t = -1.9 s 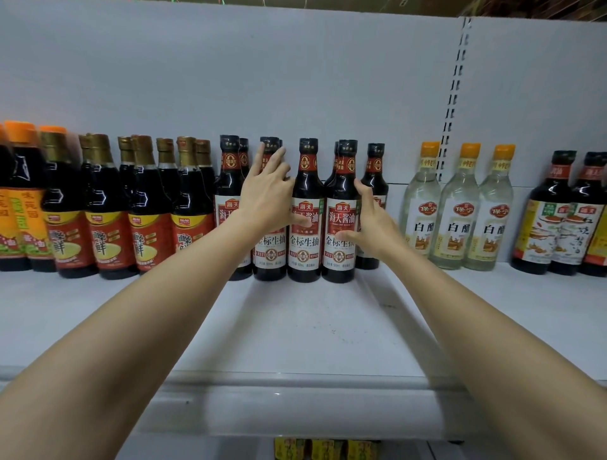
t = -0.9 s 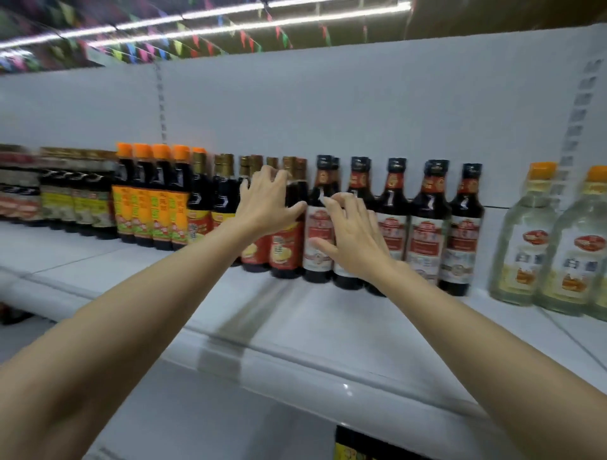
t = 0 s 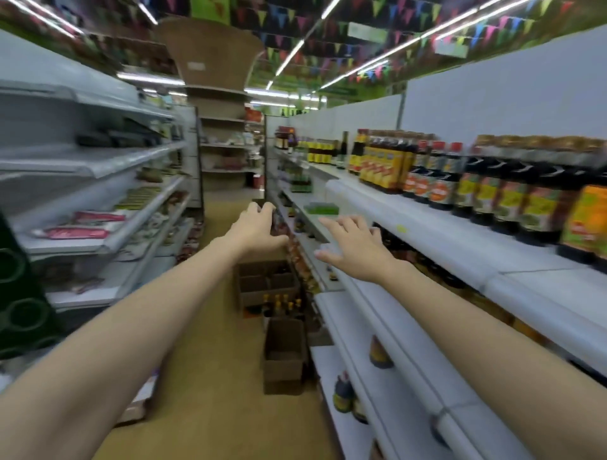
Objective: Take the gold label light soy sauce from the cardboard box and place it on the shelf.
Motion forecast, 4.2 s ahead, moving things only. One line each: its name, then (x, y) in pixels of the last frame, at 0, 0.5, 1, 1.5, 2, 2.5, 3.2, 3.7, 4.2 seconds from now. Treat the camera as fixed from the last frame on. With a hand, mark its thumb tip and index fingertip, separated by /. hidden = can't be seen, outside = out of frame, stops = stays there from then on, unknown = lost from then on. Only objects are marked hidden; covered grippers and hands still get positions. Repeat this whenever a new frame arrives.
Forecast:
left hand: (291, 237)/(272, 209) (236, 245)/(218, 232) (214, 227)/(199, 218) (208, 203)/(199, 196) (216, 194)/(210, 189) (214, 187)/(212, 184) (247, 182)/(248, 179) (273, 188)/(278, 187) (272, 194)/(280, 193)
right hand: (313, 247)/(319, 213) (252, 244)/(256, 222) (220, 230)/(219, 214) (216, 204)/(219, 196) (218, 194)/(223, 190) (220, 188)/(225, 185) (250, 183)/(257, 182) (272, 188)/(279, 188) (271, 193)/(279, 194)

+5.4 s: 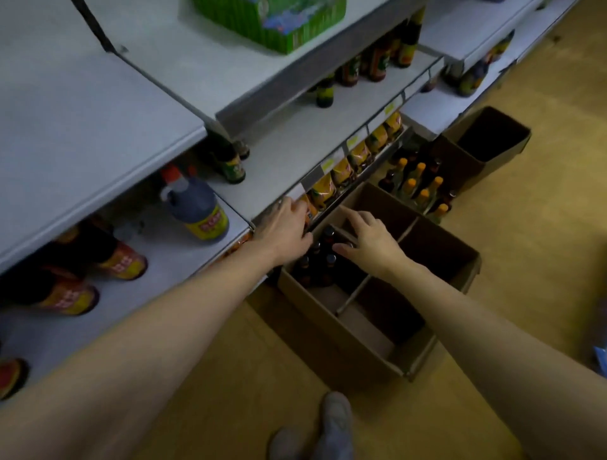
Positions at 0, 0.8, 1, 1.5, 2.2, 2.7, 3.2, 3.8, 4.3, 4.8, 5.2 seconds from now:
dark soy sauce bottle with red and white label: (304, 270) (305, 273) (305, 274) (307, 281) (317, 263) hidden hidden hidden hidden outside outside
dark soy sauce bottle with red and white label: (328, 271) (328, 271) (328, 273) (330, 280) (370, 262) hidden hidden hidden hidden outside outside
left hand: (312, 229)/(304, 203) (309, 267)/(301, 248) (311, 262)/(303, 251) (312, 261)/(304, 256) (337, 213)/(323, 201) outside unknown
right hand: (333, 243)/(341, 200) (323, 269)/(325, 249) (323, 265)/(324, 251) (326, 265)/(329, 262) (375, 216)/(380, 214) unknown

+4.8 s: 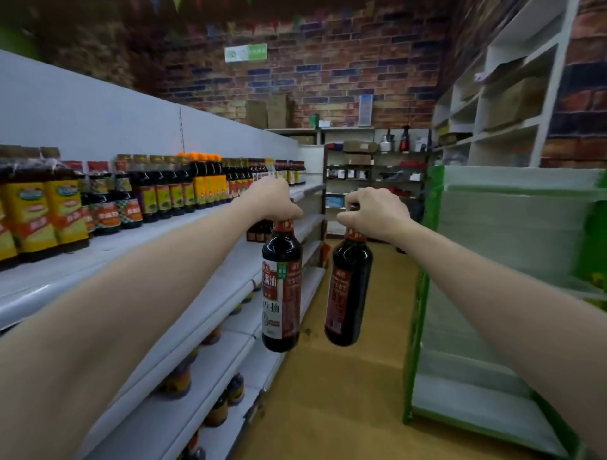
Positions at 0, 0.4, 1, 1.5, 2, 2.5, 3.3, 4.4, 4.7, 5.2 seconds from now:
dark soy sauce bottle with red and white label: (282, 283) (284, 229) (304, 204) (293, 187) (294, 174) (281, 175) (273, 180) stops
dark soy sauce bottle with red and white label: (348, 283) (326, 231) (324, 203) (312, 192) (307, 176) (294, 176) (281, 179) (283, 179) (285, 179) (279, 179)
left hand: (294, 211)/(278, 207) (295, 191)/(286, 188) (306, 180)/(301, 177) (297, 166)/(292, 166) (294, 154)/(292, 156) (283, 156)/(280, 158) (272, 160)/(269, 162) (277, 166)/(269, 162) (281, 183)/(273, 168) (280, 186)/(272, 169)
right hand: (340, 213)/(355, 218) (321, 191)/(330, 195) (320, 179)/(326, 180) (311, 173)/(316, 174) (308, 160)/(310, 161) (293, 160)/(295, 161) (278, 162)/(276, 159) (284, 169)/(278, 166) (285, 188)/(286, 172) (281, 189)/(280, 176)

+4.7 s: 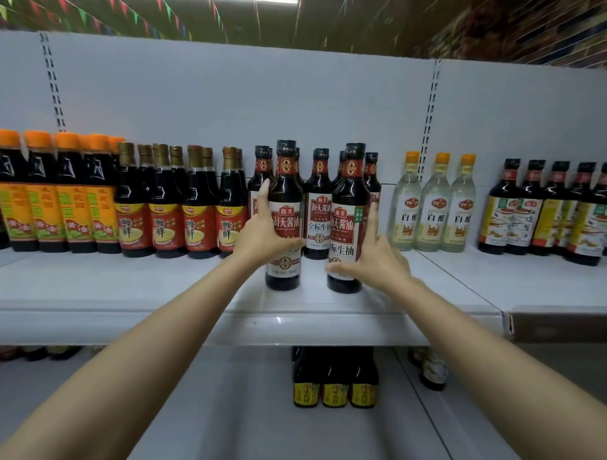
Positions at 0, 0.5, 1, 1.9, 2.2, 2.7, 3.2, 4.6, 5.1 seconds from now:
dark soy sauce bottle with red and white label: (285, 226) (290, 222) (316, 218) (329, 214) (328, 214) (302, 215) (271, 211) (255, 212) (255, 212)
dark soy sauce bottle with red and white label: (348, 228) (357, 224) (377, 219) (374, 211) (374, 211) (374, 211) (374, 211) (374, 211) hidden
left hand: (304, 241)/(266, 179) (302, 250)/(271, 180) (323, 247)/(297, 181) (334, 241)/(309, 180) (334, 240)/(309, 179) (313, 243)/(279, 186) (264, 262)/(258, 250) (240, 260)/(229, 243) (49, 285)/(16, 273)
right hand: (323, 267)/(374, 201) (344, 262)/(375, 213) (366, 254)/(393, 212) (367, 244)/(387, 207) (363, 230)/(382, 213) (299, 261)/(312, 230) (267, 258)/(285, 230) (252, 254)/(270, 229) (43, 330)/(58, 257)

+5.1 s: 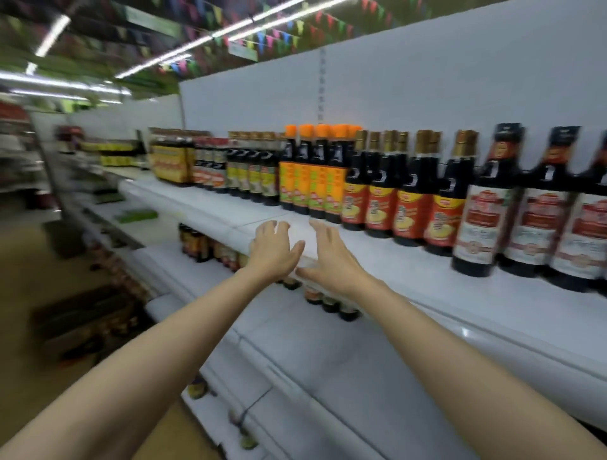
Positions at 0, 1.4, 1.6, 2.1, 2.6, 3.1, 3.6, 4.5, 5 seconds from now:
left hand: (301, 237)/(286, 224) outside outside outside outside outside outside (35, 182)/(38, 179) (70, 188)/(81, 184)
right hand: (295, 267)/(309, 219) outside outside outside outside outside outside (37, 187)/(49, 180) (73, 192)/(85, 187)

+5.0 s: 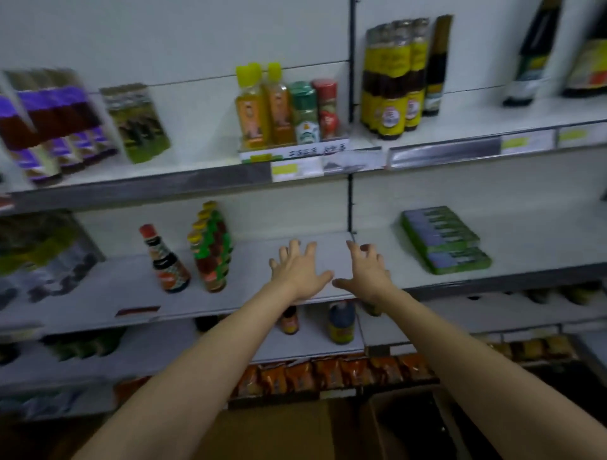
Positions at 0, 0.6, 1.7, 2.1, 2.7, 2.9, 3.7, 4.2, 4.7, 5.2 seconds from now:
dark soy sauce bottle with red and white label: hidden hidden (407, 406) (407, 406) (402, 413) (402, 411) (432, 399) (573, 364) outside hidden
dark soy sauce bottle with red and white label: hidden hidden (428, 432) (428, 432) (422, 433) (420, 433) (461, 424) outside hidden hidden
left hand: (333, 269)/(312, 239) (374, 349)/(377, 314) (411, 408)/(413, 384) (416, 409)/(416, 388) (417, 408)/(413, 397) (417, 405)/(415, 395) (461, 382)/(459, 370) outside unknown
right hand: (331, 278)/(349, 239) (376, 373)/(413, 348) (422, 431)/(448, 418) (427, 432)/(444, 418) (430, 422)/(439, 417) (427, 423)/(433, 422) (480, 409)/(489, 413) outside unknown

